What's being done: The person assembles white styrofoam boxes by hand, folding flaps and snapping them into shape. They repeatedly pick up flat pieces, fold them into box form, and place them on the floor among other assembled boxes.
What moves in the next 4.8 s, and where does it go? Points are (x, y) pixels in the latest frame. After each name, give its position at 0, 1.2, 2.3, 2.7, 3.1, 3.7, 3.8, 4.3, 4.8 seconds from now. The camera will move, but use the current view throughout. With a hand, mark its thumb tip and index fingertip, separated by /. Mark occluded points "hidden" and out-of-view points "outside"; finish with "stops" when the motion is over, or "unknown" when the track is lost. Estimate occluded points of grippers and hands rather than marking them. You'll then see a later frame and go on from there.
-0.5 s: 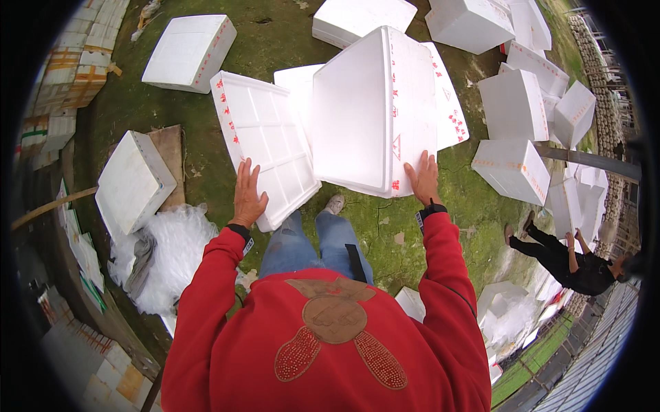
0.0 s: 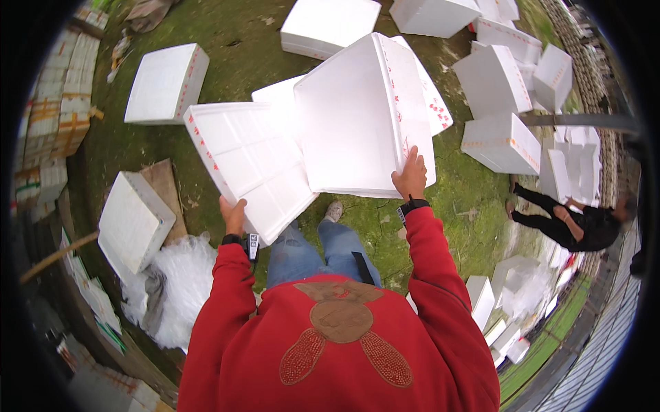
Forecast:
white styrofoam box with red print: (363, 122) (461, 363) outside stops
ribbed styrofoam lid with red print: (250, 167) (371, 171) (185, 309) (207, 355) stops
ribbed styrofoam lid with orange-printed tape: (276, 95) (276, 95) (276, 95) (276, 95) (276, 95) (276, 95) (276, 95) (307, 105) (280, 83)
left hand: (243, 200)/(231, 192) (344, 201)/(345, 182) (202, 345)/(201, 341) (193, 326)/(199, 319) (223, 239)/(226, 237) (283, 186)/(279, 188) (282, 181)/(274, 183) (256, 164)/(251, 167) (185, 87)/(189, 85)
right hand: (393, 173)/(416, 146) (441, 361)/(436, 355) (354, 225)/(355, 225) (321, 227)/(325, 225) (353, 239)/(354, 241) (370, 154)/(375, 154) (367, 154)/(376, 153) (362, 140)/(369, 134) (357, 92)/(377, 74)

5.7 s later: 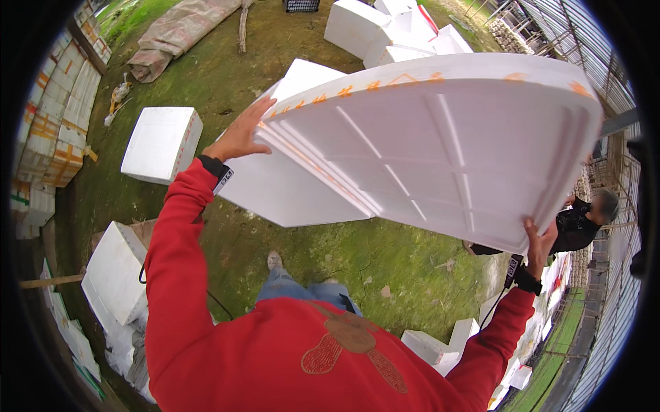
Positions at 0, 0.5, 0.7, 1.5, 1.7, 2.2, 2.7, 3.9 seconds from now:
white styrofoam box with orange-printed tape: (284, 180) (337, 163) (358, 178) (233, 65) (145, 109) (118, 229) (221, 238) (159, 234)
ribbed styrofoam lid with orange-printed tape: (443, 154) (517, 234) (513, 305) (468, 372) (492, 365) (530, 230) (104, 357) outside
left hand: (267, 150)/(273, 102) (377, 98)/(401, 93) (318, 97)/(331, 88) (260, 165)/(257, 170) (221, 167)/(224, 159) (207, 272)/(206, 272) (243, 308)/(252, 306) (195, 351)/(197, 342)
right hand: (527, 219)/(534, 211) (547, 305)/(545, 303) (489, 356)/(472, 359) (453, 388)/(443, 386) (483, 356)/(475, 357) (501, 265)/(493, 260) (204, 245)/(206, 239) (205, 348)/(184, 346)

